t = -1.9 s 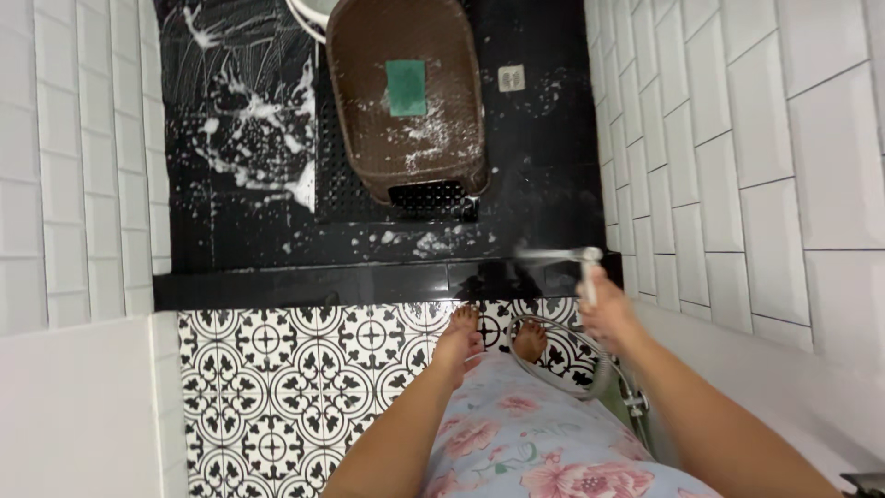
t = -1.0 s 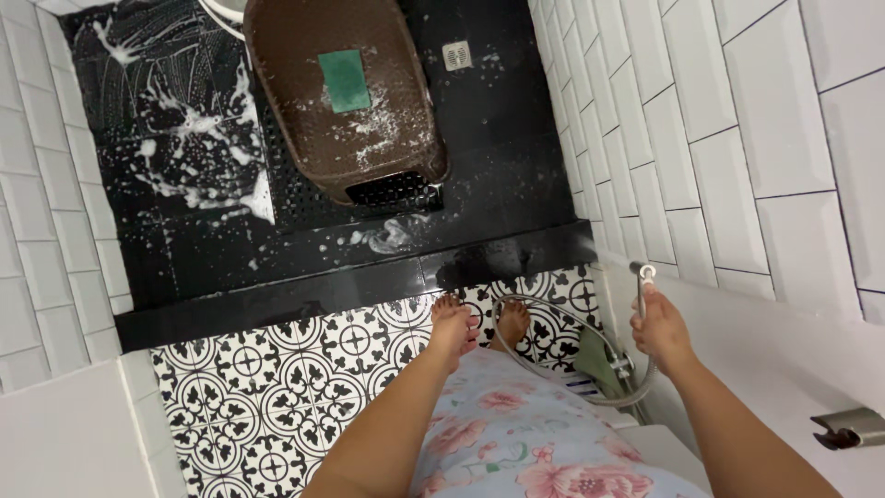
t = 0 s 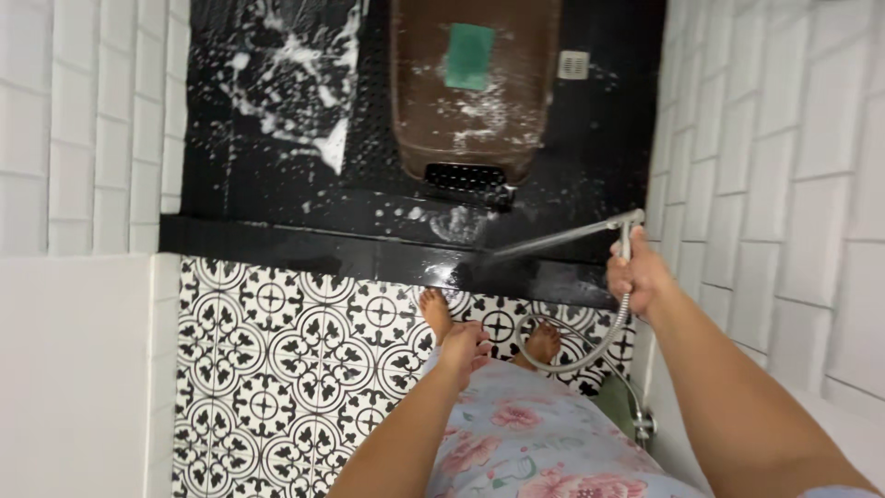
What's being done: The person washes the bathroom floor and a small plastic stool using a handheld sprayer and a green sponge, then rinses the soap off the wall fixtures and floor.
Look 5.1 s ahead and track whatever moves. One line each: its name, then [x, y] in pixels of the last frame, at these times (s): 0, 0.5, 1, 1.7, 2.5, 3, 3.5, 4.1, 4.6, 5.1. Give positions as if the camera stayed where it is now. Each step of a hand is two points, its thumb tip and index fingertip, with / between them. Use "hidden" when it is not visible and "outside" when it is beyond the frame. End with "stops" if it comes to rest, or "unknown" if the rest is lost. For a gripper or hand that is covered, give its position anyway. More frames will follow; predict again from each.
chrome handheld sprayer: [626, 234] [563, 197] [504, 148] [424, 132] [321, 110] [271, 202] [262, 225] [259, 222] [257, 185] [253, 162]
left hand: [477, 325]/[480, 323] [420, 302]/[425, 296] [395, 274]/[400, 270] [361, 230]/[367, 230] [321, 210]/[330, 210] [293, 227]/[302, 225] [295, 243]/[304, 236] [268, 232]/[284, 223] [261, 220]/[280, 210] [260, 212]/[279, 206]
right hand: [640, 226]/[616, 249] [573, 188]/[553, 215] [511, 137]/[501, 168] [430, 123]/[424, 155] [330, 103]/[331, 135] [278, 205]/[298, 211] [267, 230]/[287, 228] [267, 230]/[292, 222] [260, 196]/[285, 194] [256, 174]/[279, 170]

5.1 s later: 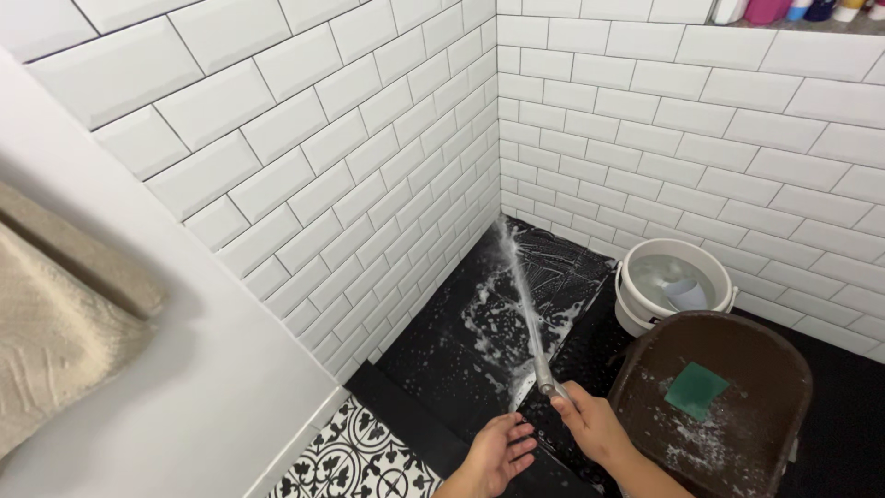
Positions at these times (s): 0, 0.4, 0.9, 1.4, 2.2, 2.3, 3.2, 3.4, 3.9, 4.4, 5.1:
chrome handheld sprayer: [550, 387] [549, 390] [496, 467] [496, 492] outside outside [492, 489] [498, 477] [489, 484] [497, 439] [518, 396]
left hand: [511, 416]/[520, 418] [497, 419]/[506, 420] [482, 433]/[492, 436] [472, 451]/[483, 452] [469, 464]/[482, 468] [469, 465]/[482, 468] [469, 460]/[484, 464] [461, 456]/[476, 462] [454, 449]/[472, 454] [445, 447]/[468, 451] [445, 438]/[468, 442]
right hand: [557, 397]/[558, 399] [554, 401]/[555, 408] [506, 479]/[517, 478] outside outside outside outside [504, 488]/[521, 491] [498, 494]/[515, 493] [505, 451]/[518, 451] [526, 405]/[537, 412]

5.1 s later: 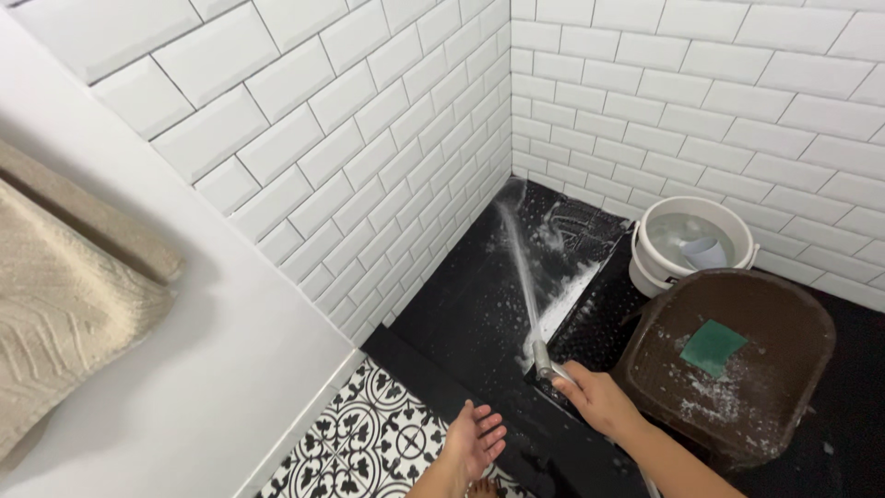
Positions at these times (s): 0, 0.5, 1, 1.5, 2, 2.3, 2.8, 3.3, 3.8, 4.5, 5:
chrome handheld sprayer: [548, 368] [551, 369] [509, 464] [541, 389] [544, 401] [535, 433] [577, 392] [678, 401] [675, 367] [611, 369] [600, 368]
green sponge: [712, 347] [712, 347] [712, 347] [712, 347] [712, 347] [712, 347] [712, 347] [712, 347] [712, 347] [715, 353] [677, 356]
left hand: [468, 404]/[490, 409] [472, 402]/[495, 408] [451, 405]/[465, 416] [454, 406]/[477, 413] [457, 406]/[479, 414] [465, 403]/[487, 413] [572, 336]/[577, 337] [659, 343]/[660, 357] [703, 362]/[692, 387] [626, 373]/[607, 381] [614, 374]/[597, 377]
right hand: [556, 378]/[567, 384] [558, 382]/[567, 389] [521, 474]/[534, 474] [549, 403]/[562, 410] [551, 416]/[561, 423] [545, 440]/[558, 444] [583, 405]/[597, 419] [677, 408]/[676, 423] [663, 401]/[664, 399] [659, 353]/[677, 342] [634, 361]/[645, 353]

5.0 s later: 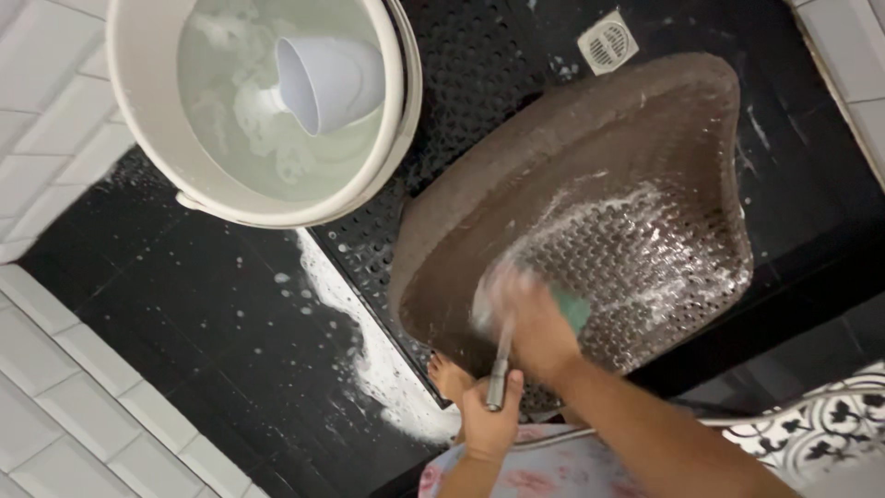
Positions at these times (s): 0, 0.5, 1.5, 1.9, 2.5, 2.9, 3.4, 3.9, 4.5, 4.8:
chrome handheld sprayer: [496, 387] [501, 389] [510, 379] [513, 385] [509, 388] [563, 407] [679, 483] [639, 483] [566, 399] [601, 375]
green sponge: [560, 308] [587, 345] [584, 324] [585, 278] [587, 326] [658, 335] [636, 324] [596, 353] [551, 234] [551, 234]
left hand: [518, 374]/[509, 400] [525, 374]/[515, 399] [536, 367]/[528, 381] [538, 371]/[524, 401] [533, 375]/[526, 399] [592, 398]/[581, 415] [727, 485]/outside [680, 470]/outside [579, 375]/[593, 387] [549, 297]/[529, 270]
right hand: [507, 317]/[497, 282] [536, 392]/[516, 362] [536, 367]/[509, 328] [522, 279]/[537, 241] [524, 354]/[509, 317] [668, 299]/[651, 265] [672, 303]/[665, 271] [670, 344]/[670, 333] [606, 430]/[574, 393] [614, 393]/[605, 379]

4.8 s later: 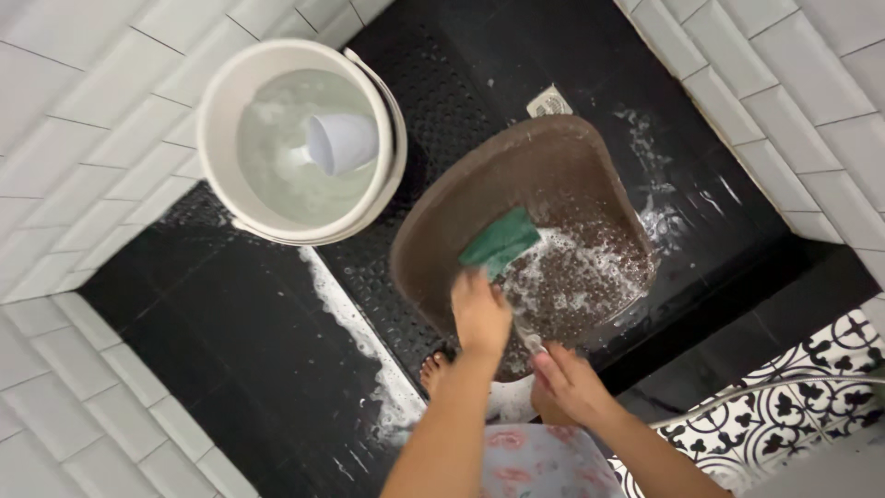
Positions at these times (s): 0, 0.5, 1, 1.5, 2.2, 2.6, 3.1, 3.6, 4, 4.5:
chrome handheld sprayer: [534, 346] [557, 329] [560, 370] [554, 401] [553, 409] [551, 397] [567, 370] [544, 342] [575, 340] [603, 351]
green sponge: [501, 243] [532, 251] [526, 254] [528, 306] [506, 307] [502, 306] [431, 239] hidden hidden hidden
brown plastic stool: [524, 242] [524, 242] [524, 242] [524, 242] [524, 242] [524, 242] [544, 272] [542, 266] [560, 272] [563, 283]
left hand: [496, 290]/[481, 271] [528, 288]/[505, 253] [536, 287]/[517, 258] [542, 290]/[537, 279] [504, 276]/[516, 295] [529, 290]/[529, 293] [443, 223]/[432, 208] [442, 205]/[439, 207] [472, 195]/[459, 205] [485, 209]/[477, 223]
right hand: [540, 357]/[539, 350] [565, 341]/[557, 355] [568, 387]/[563, 391] [568, 429]/[559, 390] [569, 443]/[563, 422] [565, 427]/[571, 437] [575, 397]/[566, 401] [553, 359]/[547, 372] [585, 344]/[566, 354] [622, 356]/[602, 354]

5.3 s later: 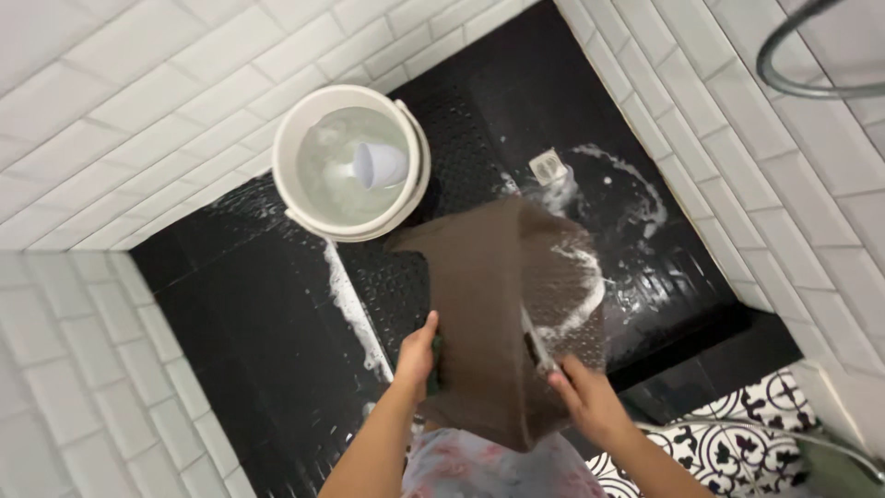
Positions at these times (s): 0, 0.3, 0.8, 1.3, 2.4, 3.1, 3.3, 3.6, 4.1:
chrome handheld sprayer: [543, 358] [520, 360] [505, 426] [513, 406] [492, 373] [474, 379] [476, 379] [476, 396] hidden
green sponge: [436, 362] [397, 408] [366, 451] [338, 497] outside [371, 497] [379, 487] [390, 474] [295, 446]
brown plastic stool: [509, 321] [458, 348] [413, 365] [378, 380] [356, 418] [333, 350] [316, 362] [317, 357] [248, 363]
left hand: [433, 315]/[448, 325] [388, 357]/[395, 366] [341, 407]/[365, 406] [292, 464]/[326, 441] outside [250, 408]/[263, 401] [224, 442]/[234, 427] [364, 467]/[373, 458] [249, 450]/[280, 433]
right hand: [554, 376]/[558, 369] [535, 368]/[536, 355] [516, 442]/[523, 435] [530, 427]/[530, 417] [504, 375]/[519, 381] [448, 384]/[456, 386] [442, 400]/[449, 401] [434, 410]/[439, 409] [433, 426]/[436, 421]

